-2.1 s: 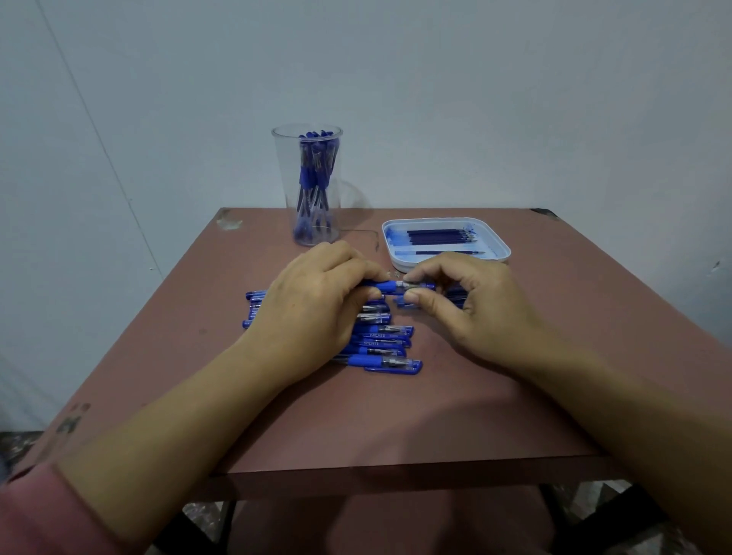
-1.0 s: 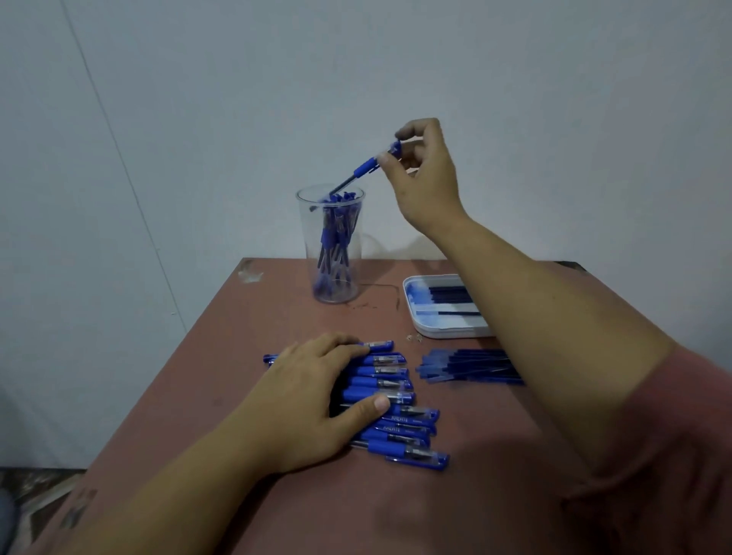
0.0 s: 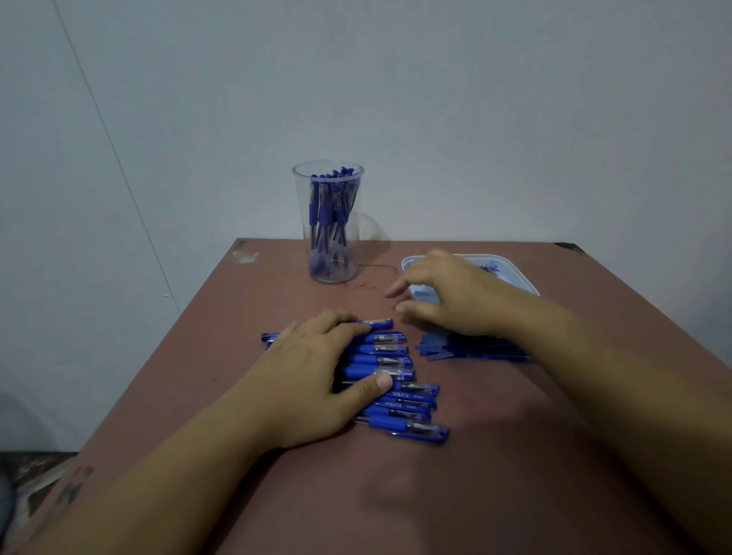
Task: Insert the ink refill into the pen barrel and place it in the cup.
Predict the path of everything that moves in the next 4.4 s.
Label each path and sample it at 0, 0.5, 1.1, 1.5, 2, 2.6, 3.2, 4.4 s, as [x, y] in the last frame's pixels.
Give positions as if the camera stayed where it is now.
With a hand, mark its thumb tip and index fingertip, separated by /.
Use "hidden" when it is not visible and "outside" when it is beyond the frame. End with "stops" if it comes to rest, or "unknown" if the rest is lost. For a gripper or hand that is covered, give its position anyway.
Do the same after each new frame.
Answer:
blue gel pen: [343, 330] [349, 325] [406, 315] [396, 326] [391, 338] [394, 347] [386, 343] [366, 338]
clear pen cap with blue clip: [379, 324] [381, 319] [451, 319] [427, 325] [427, 332] [435, 343] [438, 336] [476, 385]
left hand: [388, 375]/[376, 319] [390, 373]/[377, 318] [409, 339]/[420, 304] [394, 326]/[409, 310] [389, 332]/[424, 315] [397, 339]/[416, 324] [408, 346]/[422, 317] [390, 341]/[404, 312]
right hand: [394, 303]/[382, 289] [380, 317]/[372, 311] [462, 319]/[452, 314] [436, 327]/[433, 318] [437, 325]/[426, 325] [431, 359]/[423, 331] [440, 337]/[434, 332] [483, 377]/[474, 378]

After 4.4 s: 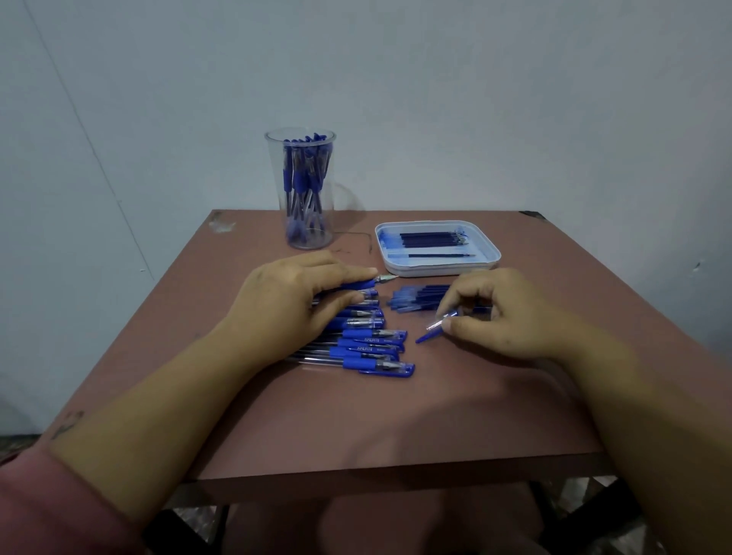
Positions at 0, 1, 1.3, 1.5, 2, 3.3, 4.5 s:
blue gel pen: [337, 287] [351, 298] stops
clear pen cap with blue clip: [438, 328] [437, 348] stops
small metal pen tip: [387, 278] [402, 293] [404, 293] [401, 292] [402, 291] [405, 291] [422, 326]
left hand: [360, 291]/[374, 266] [377, 299]/[383, 278] stops
right hand: [445, 322]/[437, 324] [400, 299]/[397, 285] [399, 303]/[397, 281] [401, 293]/[396, 288] [399, 300]/[396, 283] [400, 298]/[397, 280] [412, 293]/[405, 279]

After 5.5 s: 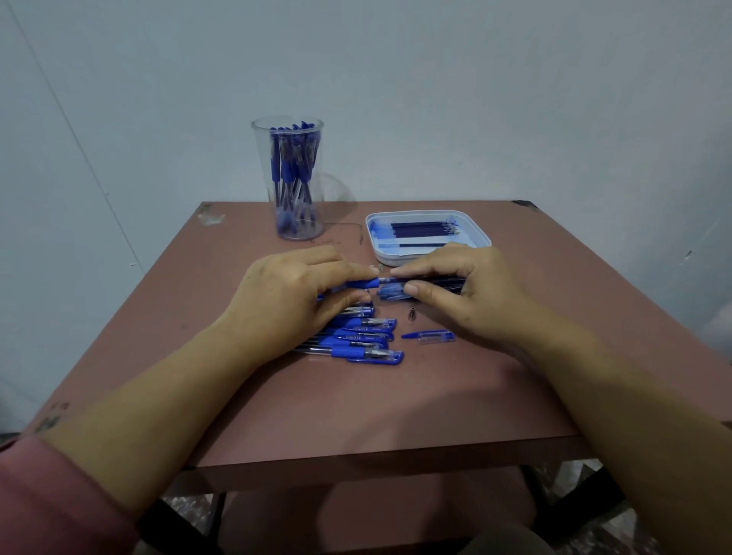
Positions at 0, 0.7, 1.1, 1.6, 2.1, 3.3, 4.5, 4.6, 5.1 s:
blue gel pen: [339, 287] [328, 280] [329, 278] [325, 276] [321, 276] [322, 281] [331, 285] stops
small metal pen tip: [412, 315] [412, 315] [412, 315] [412, 315] [412, 315] [412, 315] [412, 315] [412, 315] [409, 299]
blue ink refill: [389, 279] [436, 277] [433, 277] hidden hidden hidden hidden hidden hidden
blue ink refill: [422, 245] [422, 245] [422, 245] [423, 244] [423, 214] [416, 276] [380, 279] stops
left hand: [367, 287]/[373, 267] [358, 279]/[363, 259] [358, 279]/[363, 259] [355, 277]/[359, 256] [353, 277]/[358, 254] [355, 281]/[361, 260] [364, 285]/[371, 262] stops
right hand: [405, 283]/[391, 262] [446, 273]/[433, 268] [439, 275]/[429, 270] [427, 244]/[419, 236] [426, 217]/[424, 216] [437, 279]/[429, 273] [412, 279]/[406, 276] [412, 282]/[391, 270] [406, 300]/[406, 298]

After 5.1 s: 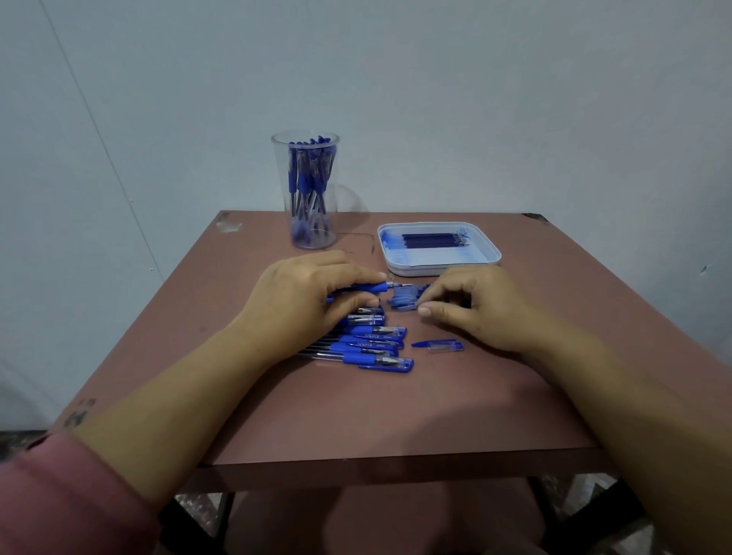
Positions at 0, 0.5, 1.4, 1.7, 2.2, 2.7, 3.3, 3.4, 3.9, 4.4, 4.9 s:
blue gel pen: [343, 291] [346, 294] [348, 295] [348, 296] [348, 294] [337, 286] [345, 291] [348, 292] [350, 288] [384, 168] [329, 122]
clear pen cap with blue clip: [438, 344] [438, 344] [438, 344] [438, 344] [438, 344] [437, 345] [412, 285] [407, 287] [403, 284] [428, 147] [356, 92]
small metal pen tip: [420, 309] [404, 289] [403, 290] [403, 291] [408, 289] [395, 279] hidden hidden hidden hidden hidden
left hand: [375, 291]/[381, 269] [379, 293]/[387, 274] [381, 295]/[388, 274] [380, 295]/[387, 275] [381, 292]/[385, 274] [371, 284]/[373, 267] [376, 291]/[377, 274] [378, 292]/[379, 276] [379, 288]/[380, 274] [341, 320]/[340, 283] [339, 321]/[343, 286]
right hand: [416, 309]/[416, 308] [409, 298]/[406, 282] [406, 288]/[399, 280] [405, 288]/[402, 287] [402, 293]/[401, 274] [433, 327]/[427, 309] [416, 291]/[409, 277] [409, 292]/[402, 278] [400, 283]/[395, 280] [429, 150]/[425, 133] [359, 100]/[370, 84]

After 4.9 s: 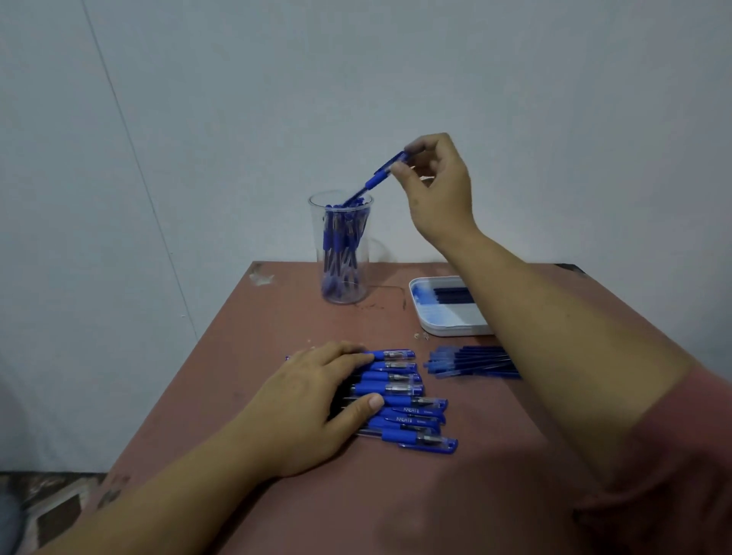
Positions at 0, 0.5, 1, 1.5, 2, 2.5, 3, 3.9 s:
blue gel pen: [366, 188] [346, 243] hidden hidden hidden hidden hidden hidden
blue gel pen: [355, 356] [355, 356] [355, 356] [365, 344] [398, 360] [396, 366] [387, 372] [371, 366]
clear pen cap with blue clip: [393, 161] [349, 206] hidden hidden hidden hidden hidden hidden
clear pen cap with blue clip: [399, 355] [399, 355] [399, 355] [401, 338] [454, 355] [453, 359] [451, 366] [472, 402]
left hand: [378, 393]/[378, 350] [376, 392]/[379, 347] [378, 393]/[379, 350] [377, 386]/[375, 343] [417, 367]/[427, 348] [408, 365]/[433, 350] [413, 372]/[432, 355] [402, 367]/[407, 347]
right hand: [395, 167]/[407, 153] [359, 221]/[354, 201] [402, 326]/[394, 320] [402, 334]/[402, 336] [447, 359]/[443, 351] [444, 356]/[440, 351] [446, 364]/[443, 364] [477, 407]/[477, 400]

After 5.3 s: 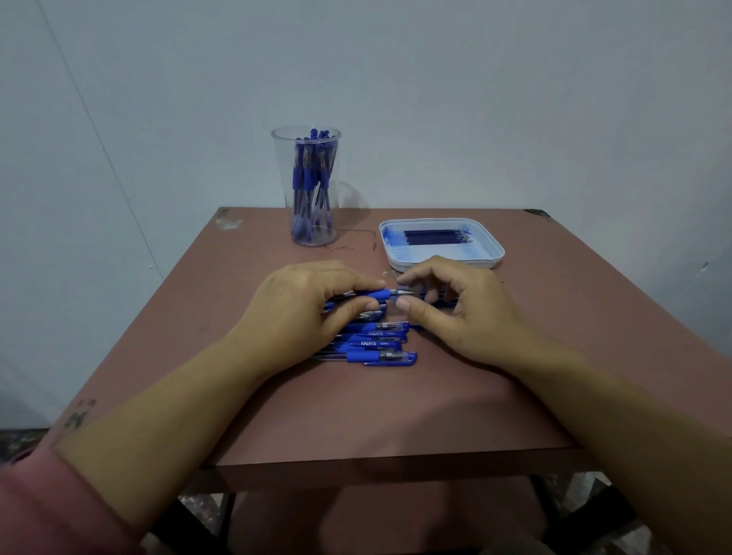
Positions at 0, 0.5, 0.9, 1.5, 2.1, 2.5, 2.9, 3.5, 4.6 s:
blue gel pen: [345, 299] [346, 299] [343, 297] [343, 295] [338, 294] [342, 296] [342, 295] [343, 296] [331, 288]
small metal pen tip: [403, 293] [400, 292] [398, 291] [402, 289] [416, 321] stops
blue ink refill: hidden hidden hidden hidden [392, 288] [394, 290] [397, 289] [403, 292] [441, 286]
left hand: [373, 295]/[380, 279] [374, 296]/[381, 280] [374, 295]/[380, 278] [369, 290]/[379, 277] [364, 293]/[371, 275] [371, 293]/[378, 277] [371, 293]/[378, 278] [374, 297]/[380, 280] [361, 288]/[366, 269]
right hand: [398, 300]/[396, 282] [402, 290]/[395, 286] [401, 288]/[394, 287] [400, 293]/[396, 279] [422, 308]/[398, 306] [402, 294]/[395, 285] [408, 295]/[397, 280] [412, 295]/[397, 277] [447, 284]/[435, 279]

